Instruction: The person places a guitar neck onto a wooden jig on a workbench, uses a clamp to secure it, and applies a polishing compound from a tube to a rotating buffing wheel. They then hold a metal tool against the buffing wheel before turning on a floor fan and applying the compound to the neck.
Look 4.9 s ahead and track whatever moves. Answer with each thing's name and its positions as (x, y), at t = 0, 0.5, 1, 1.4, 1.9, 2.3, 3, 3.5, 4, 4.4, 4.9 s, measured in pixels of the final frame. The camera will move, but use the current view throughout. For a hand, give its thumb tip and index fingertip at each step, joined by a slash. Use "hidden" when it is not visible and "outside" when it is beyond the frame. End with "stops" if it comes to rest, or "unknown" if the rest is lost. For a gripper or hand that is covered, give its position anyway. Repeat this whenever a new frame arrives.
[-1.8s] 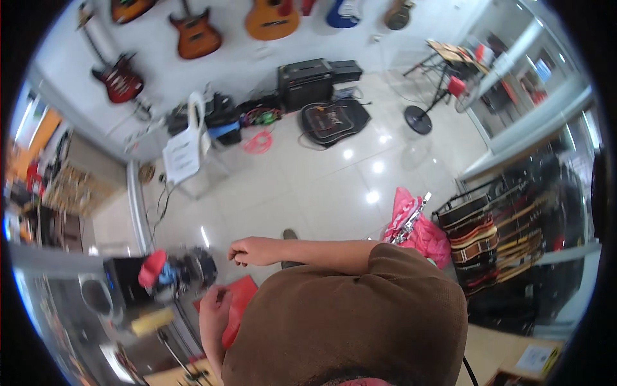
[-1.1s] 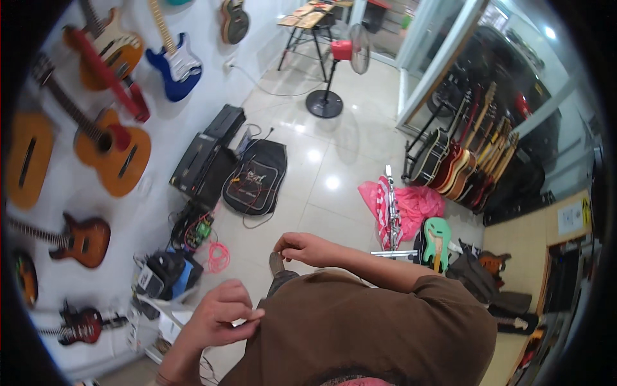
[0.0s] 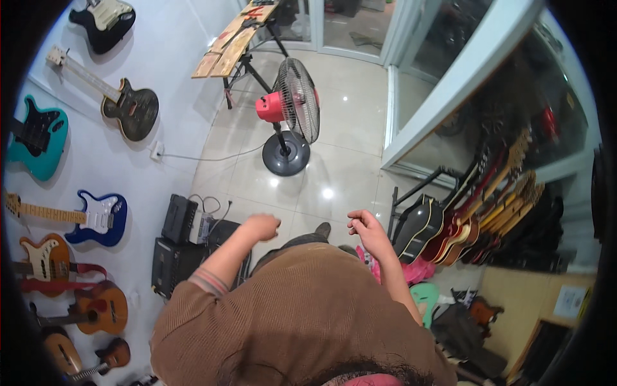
red and black pedestal fan: (276, 107) (276, 107) (276, 107) (281, 112) (266, 111) (246, 108) (190, 109) (195, 111) stops
fan power cord with plug: (207, 159) (207, 159) (207, 159) (207, 161) (219, 167) (205, 162) hidden hidden hidden hidden hidden
left hand: (276, 233)/(275, 226) (257, 171)/(256, 169) (171, 160)/(175, 164) (169, 163)/(174, 163) (190, 164)/(195, 165) (201, 152)/(204, 156) (158, 142)/(160, 141) (224, 94)/(226, 94) (288, 22)/(288, 24) (267, 7)/(266, 14) (266, 7)/(271, 9)
right hand: (355, 222)/(349, 217) (341, 155)/(335, 157) (263, 122)/(257, 111) (282, 121)/(274, 101) (258, 121)/(254, 106) (223, 119)/(224, 115) (170, 124)/(172, 120) (278, 87)/(275, 89) (342, 58)/(338, 57) (362, 100)/(366, 106) (349, 29)/(350, 32)

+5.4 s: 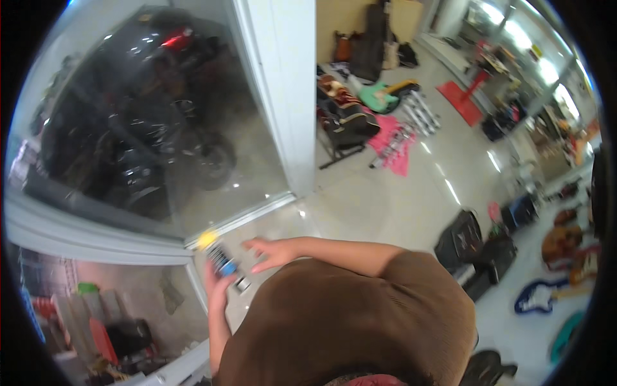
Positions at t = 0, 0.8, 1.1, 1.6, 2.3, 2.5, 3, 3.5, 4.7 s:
yellow polishing compound bar in black and blue wrapper: (223, 261) (477, 189) (493, 206) (514, 129) (514, 98) (513, 97) (513, 97) (512, 96) (511, 92)
left hand: (237, 278)/(220, 255) (440, 156)/(442, 154) (481, 152)/(484, 153) (501, 117)/(499, 118) (515, 95)/(514, 99) (515, 94)/(513, 98) (515, 95)/(514, 98) (514, 94)/(513, 98) (512, 91)/(510, 94)
right hand: (256, 269)/(246, 248) (487, 185)/(476, 187) (503, 206)/(495, 204) (518, 125)/(513, 130) (517, 97)/(512, 101) (514, 97)/(509, 100) (514, 97)/(509, 100) (512, 97)/(507, 99) (512, 93)/(508, 92)

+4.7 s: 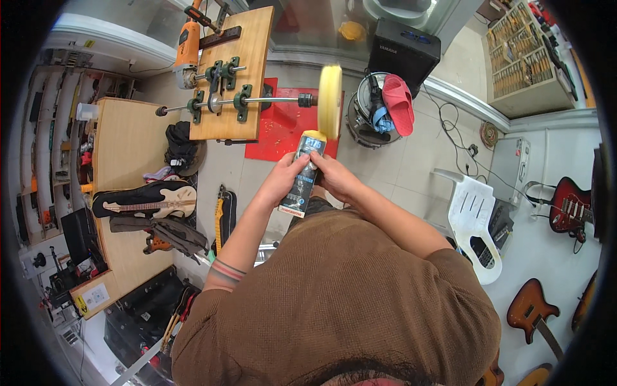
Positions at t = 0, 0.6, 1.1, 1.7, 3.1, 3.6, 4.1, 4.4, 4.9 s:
yellow polishing compound bar in black and blue wrapper: (303, 174) (301, 172) (307, 176) (315, 176) (331, 178) (329, 178) (337, 177) (334, 178) (316, 179)
left hand: (306, 155)/(310, 159) (305, 153)/(307, 155) (313, 155)/(316, 160) (320, 156)/(324, 162) (330, 158)/(337, 165) (327, 158)/(333, 163) (335, 157)/(342, 166) (330, 157)/(338, 164) (316, 159)/(322, 162)
right hand: (312, 151)/(301, 159) (313, 147)/(299, 157) (319, 152)/(305, 158) (327, 151)/(316, 161) (337, 152)/(329, 161) (335, 152)/(329, 161) (341, 151)/(338, 160) (339, 152)/(335, 162) (324, 155)/(318, 164)

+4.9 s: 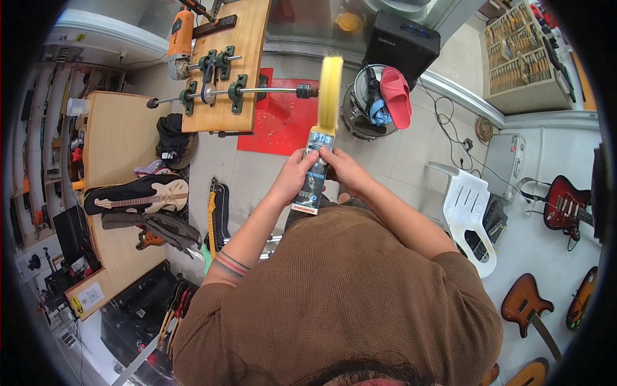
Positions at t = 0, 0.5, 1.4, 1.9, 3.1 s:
yellow polishing compound bar in black and blue wrapper: (313, 172) (298, 161) (312, 148) (300, 149) (304, 152)
left hand: (314, 151)/(319, 154) (305, 146)/(305, 145) (312, 168)/(297, 138) (304, 165)/(295, 130) (306, 166)/(299, 133)
right hand: (322, 147)/(316, 156) (311, 140)/(298, 147) (312, 142)/(304, 140) (309, 138)/(296, 137) (314, 143)/(300, 143)

